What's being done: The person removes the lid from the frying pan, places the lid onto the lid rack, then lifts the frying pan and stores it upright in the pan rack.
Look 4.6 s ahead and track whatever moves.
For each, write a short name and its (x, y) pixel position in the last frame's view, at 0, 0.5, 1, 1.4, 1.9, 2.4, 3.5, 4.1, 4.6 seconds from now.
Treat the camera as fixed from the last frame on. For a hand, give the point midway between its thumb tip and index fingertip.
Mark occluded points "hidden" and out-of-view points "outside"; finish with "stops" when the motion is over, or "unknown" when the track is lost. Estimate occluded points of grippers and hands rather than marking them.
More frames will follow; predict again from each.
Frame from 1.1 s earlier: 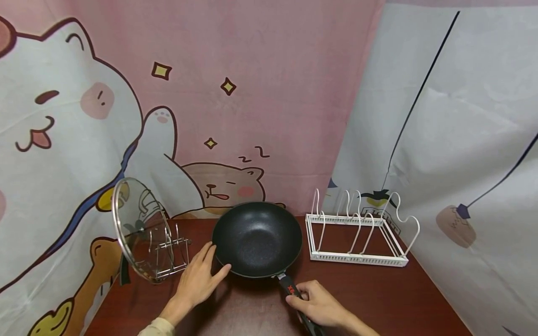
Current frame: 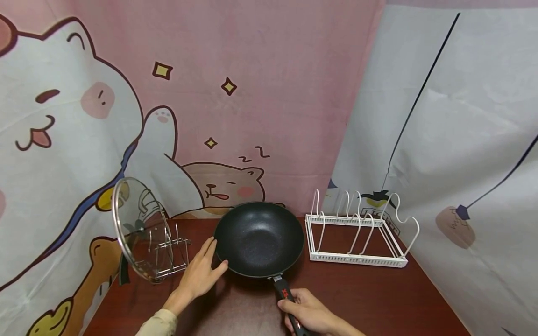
left hand: (226, 250) (226, 248) (227, 246) (227, 244) (227, 241) (228, 239) (230, 237) (240, 254) (249, 276)
right hand: (286, 311) (282, 315) (277, 315) (273, 316) (267, 316) (265, 316) (268, 313) (276, 304) (276, 291)

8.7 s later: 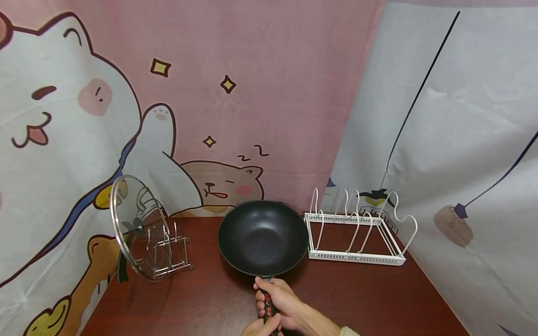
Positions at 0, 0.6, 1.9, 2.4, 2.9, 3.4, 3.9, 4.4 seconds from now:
black frying pan: (263, 239) (263, 239) (263, 235) (265, 232) (267, 229) (269, 224) (275, 216) (282, 211)
left hand: (286, 324) (286, 332) outside unknown
right hand: (261, 285) (261, 285) (260, 287) (260, 288) (261, 288) (264, 286) (270, 281) (276, 276)

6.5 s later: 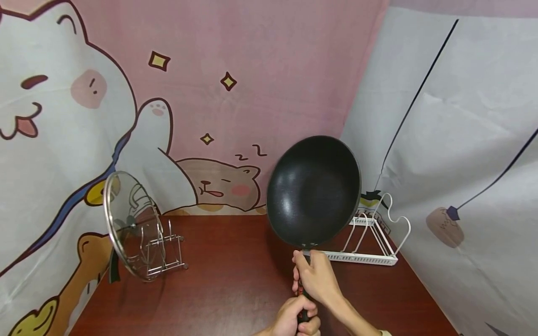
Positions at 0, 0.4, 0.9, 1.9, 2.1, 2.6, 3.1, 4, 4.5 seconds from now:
black frying pan: (314, 191) (322, 190) (328, 188) (347, 179) (350, 179) (353, 178) (354, 176) (355, 180) (348, 186)
left hand: (316, 314) (321, 314) (326, 312) (339, 308) (342, 308) (346, 307) stops
right hand: (300, 262) (306, 261) (313, 261) (331, 256) (333, 256) (338, 255) stops

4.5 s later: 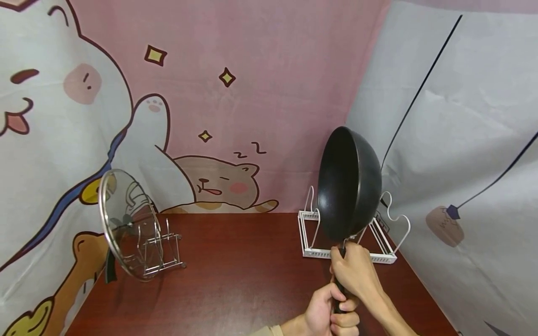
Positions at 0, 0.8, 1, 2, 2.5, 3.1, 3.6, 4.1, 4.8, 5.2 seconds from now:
black frying pan: (349, 185) (343, 191) (342, 192) (338, 197) (337, 200) (335, 202) (335, 203) stops
right hand: (340, 257) (339, 259) (338, 259) (336, 262) (336, 263) (335, 263) stops

